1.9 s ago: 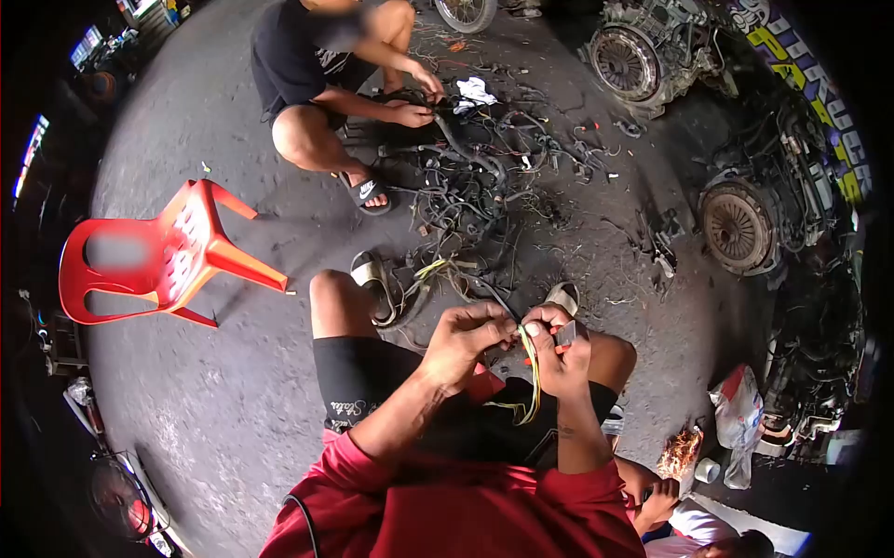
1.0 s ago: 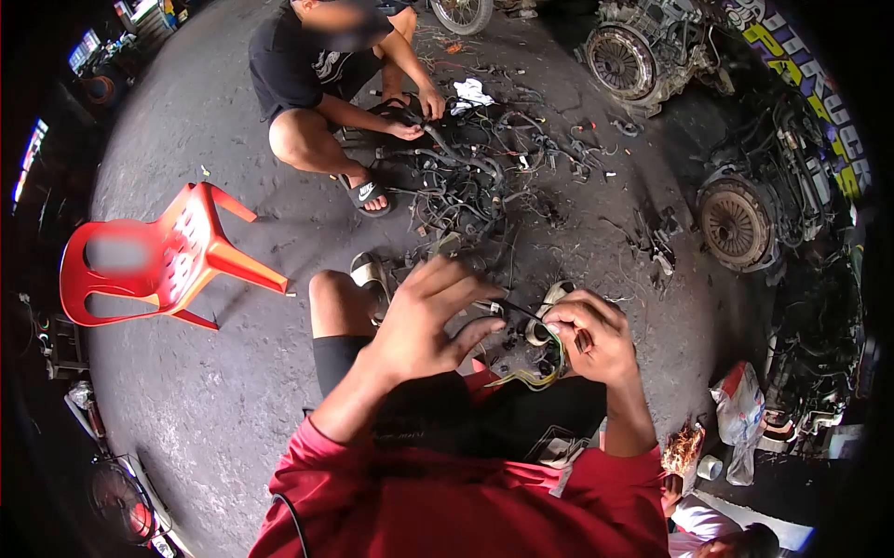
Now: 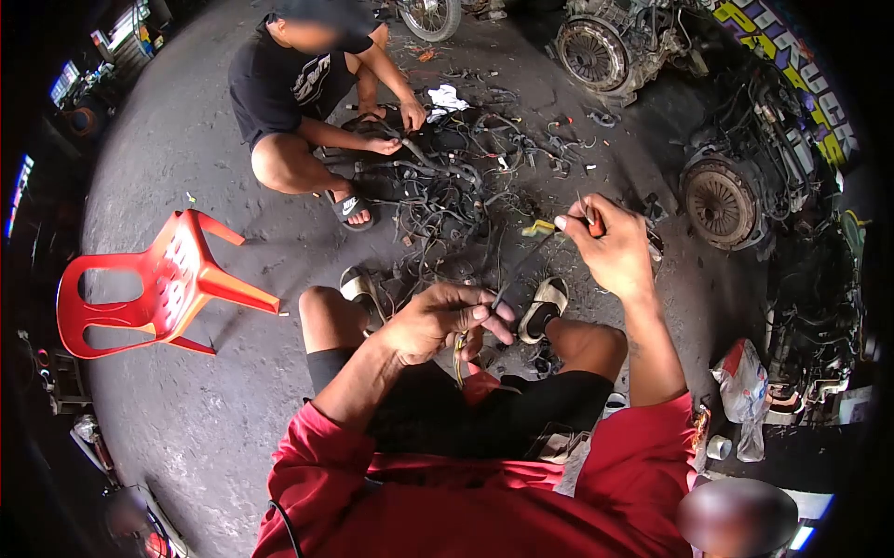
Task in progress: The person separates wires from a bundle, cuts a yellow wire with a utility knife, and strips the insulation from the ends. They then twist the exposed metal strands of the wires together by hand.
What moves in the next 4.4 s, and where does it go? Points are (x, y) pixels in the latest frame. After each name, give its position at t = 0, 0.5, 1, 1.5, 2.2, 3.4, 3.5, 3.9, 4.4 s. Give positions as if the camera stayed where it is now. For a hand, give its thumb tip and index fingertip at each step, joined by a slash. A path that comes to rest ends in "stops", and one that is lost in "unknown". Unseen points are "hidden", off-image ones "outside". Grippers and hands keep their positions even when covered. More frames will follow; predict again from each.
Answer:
yellow-green wire bundle with black sleeve: (520, 265) (520, 271) (494, 288) (490, 288) (450, 270) (436, 306) (437, 307) (442, 306) (450, 306)
orange and black utility knife: (594, 220) (603, 213) hidden hidden (554, 240) hidden hidden hidden hidden
left hand: (489, 305)/(511, 310) (478, 315)/(500, 306) (485, 318)/(495, 300) (493, 322)/(492, 289) (432, 338)/(446, 318) (415, 333)/(417, 315) (413, 332)/(416, 315) (416, 329)/(422, 313) (417, 330)/(426, 316)
right hand: (566, 221)/(582, 219) (583, 211)/(596, 199) (523, 334)/(519, 302) (515, 326)/(517, 294) (546, 246)/(553, 226) (450, 346)/(459, 319) (453, 349)/(462, 324) (455, 348)/(462, 325) (461, 347)/(470, 329)

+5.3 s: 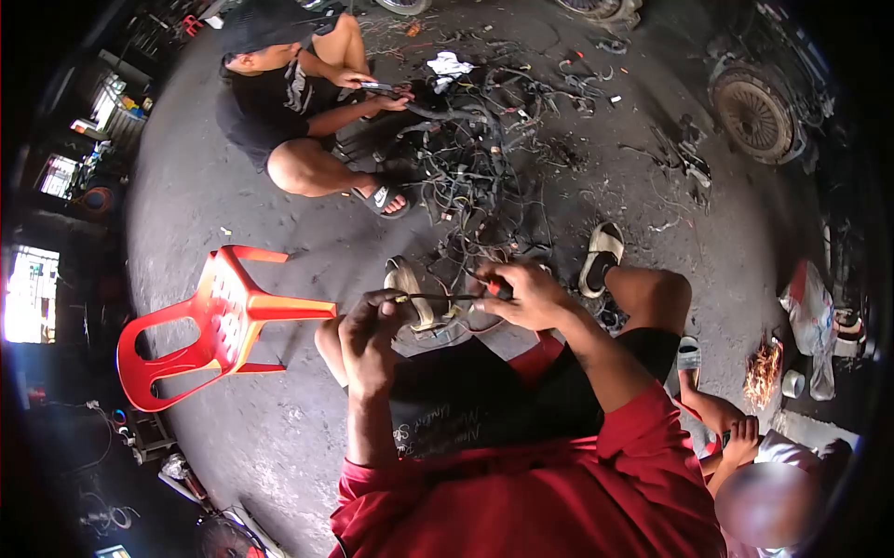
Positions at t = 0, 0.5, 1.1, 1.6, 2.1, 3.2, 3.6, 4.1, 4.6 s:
yellow-green wire bundle with black sleeve: (440, 296) (481, 283) (474, 291) (486, 270) (503, 289) (369, 264) (425, 206) (484, 228) (494, 241)
orange and black utility knife: (494, 287) (511, 279) (516, 287) (532, 267) (547, 295) (739, 230) (585, 164) (584, 161) (610, 159)
left hand: (389, 309)/(395, 300) (484, 313)/(488, 296) (472, 305)/(474, 290) (473, 288)/(478, 283) (482, 310)/(486, 291) (314, 317)/(312, 299) (386, 226)/(400, 238) (398, 278)/(407, 273) (394, 304)/(415, 293)
right hand: (476, 305)/(483, 279) (481, 260)/(482, 248) (502, 294)/(491, 268) (502, 253)/(513, 245) (516, 288)/(520, 283) (718, 208)/(719, 205) (537, 173)/(519, 129) (555, 185)/(560, 190) (580, 190)/(588, 193)

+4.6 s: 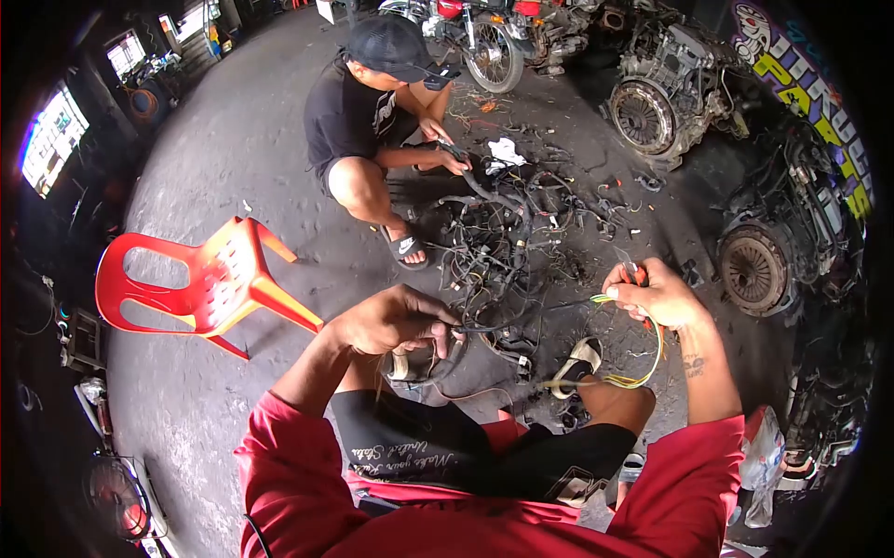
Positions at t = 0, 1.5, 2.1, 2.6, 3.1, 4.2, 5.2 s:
yellow-green wire bundle with black sleeve: (538, 311) (488, 352) (503, 347) (519, 315) (516, 302) (541, 309) (550, 315)
orange and black utility knife: (636, 278) (514, 367) (532, 338) (553, 339) (564, 328) (578, 315) (589, 329)
left hand: (440, 333)/(459, 330) (477, 348)/(485, 359) (497, 344)/(495, 356) (499, 325)/(505, 313) (517, 314)/(521, 320) (538, 330)/(540, 340) (544, 330)/(550, 332)
right hand: (608, 294)/(612, 298) (523, 370)/(514, 346) (515, 352)/(521, 350) (523, 332)/(527, 331) (531, 324)/(544, 317) (556, 305)/(556, 307) (564, 311)/(564, 312)

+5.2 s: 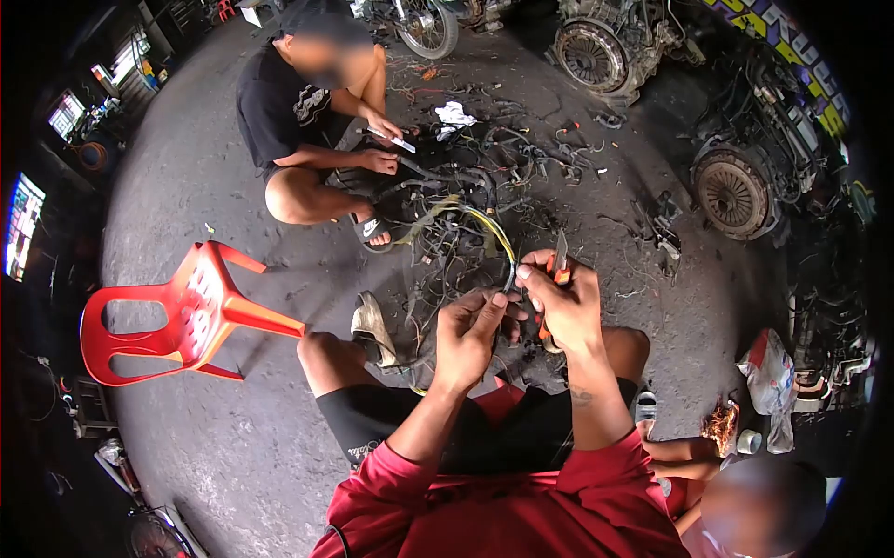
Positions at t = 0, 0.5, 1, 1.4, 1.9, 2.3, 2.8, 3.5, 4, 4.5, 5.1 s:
yellow-green wire bundle with black sleeve: (510, 279) (491, 268) (512, 283) (508, 300) (499, 290) (489, 284) (476, 274) (410, 247) (450, 253) (434, 243) (451, 246)
orange and black utility knife: (556, 286) (553, 280) (551, 290) (546, 300) (544, 294) (531, 294) (515, 301) (556, 301) (508, 270) (517, 280) (494, 273)
left hand: (505, 297)/(514, 297) (485, 284)/(494, 283) (500, 287)/(503, 283) (502, 288)/(503, 297) (490, 299)/(498, 309) (474, 291)/(480, 295) (473, 262)/(485, 268) (391, 214)/(403, 215) (452, 230)/(451, 238) (434, 215)/(434, 230) (449, 225)/(447, 241)
right hand: (525, 272)/(525, 272) (515, 275)/(516, 271) (523, 272)/(520, 271) (528, 280)/(526, 282) (504, 296)/(503, 284) (501, 287)/(512, 294) (485, 294)/(494, 295) (525, 300)/(532, 294) (457, 264)/(469, 255) (486, 261)/(492, 253) (459, 270)/(466, 266)

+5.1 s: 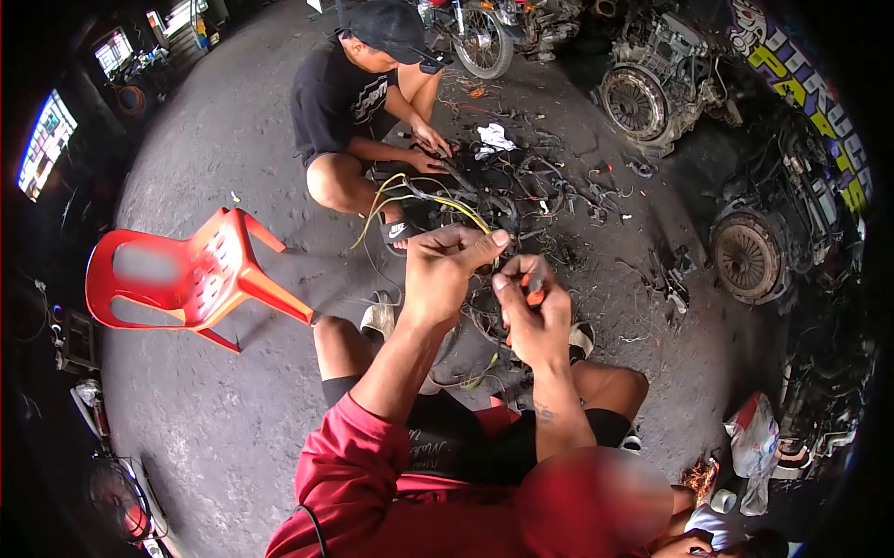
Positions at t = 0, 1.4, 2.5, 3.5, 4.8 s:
yellow-green wire bundle with black sleeve: (496, 258) (508, 266) (490, 280) (508, 289) (520, 271)
orange and black utility knife: (529, 290) (530, 306) (532, 303) (597, 298) (564, 300)
left hand: (499, 238)/(494, 252) (517, 253)/(513, 263) (483, 242)/(491, 251) (528, 244)/(521, 263) (525, 234)/(516, 257)
right hand: (497, 282)/(505, 279) (517, 279)/(513, 277) (532, 322)/(526, 292) (567, 311)/(573, 286) (519, 289)/(528, 285)

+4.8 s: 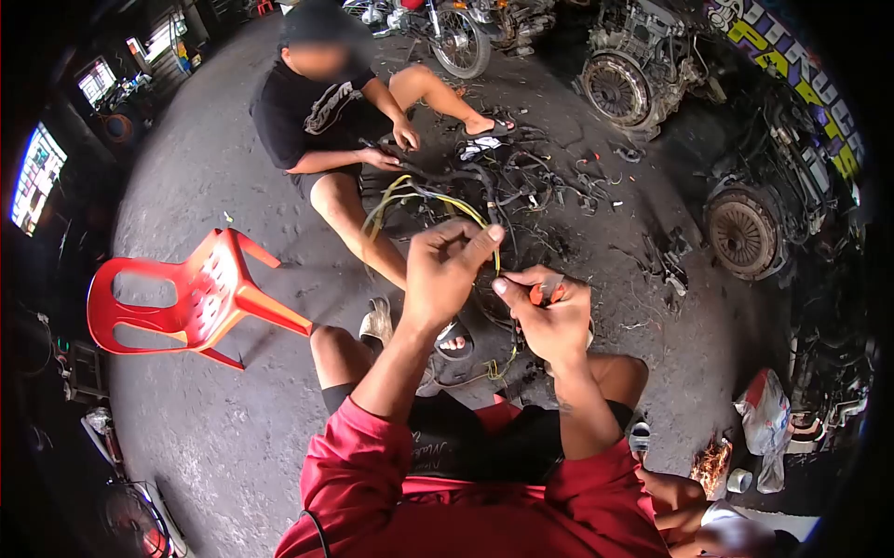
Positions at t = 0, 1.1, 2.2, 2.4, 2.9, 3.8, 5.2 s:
yellow-green wire bundle with black sleeve: (497, 268) (478, 310) (502, 287) (505, 282) (529, 302) (524, 312) (431, 287)
orange and black utility knife: (545, 293) (517, 305) (530, 332) (530, 333) (558, 315) (556, 331) (579, 373)
left hand: (498, 230)/(492, 254) (481, 271)/(479, 283) (497, 259)/(504, 271) (499, 272)/(514, 266) (508, 343)/(505, 339) (523, 293)/(526, 291) (338, 218)/(346, 224)
right hand: (498, 285)/(507, 281) (492, 294)/(492, 300) (506, 306)/(512, 318) (507, 303)/(512, 309) (545, 274)/(545, 280) (530, 320)/(535, 321) (559, 371)/(569, 381)

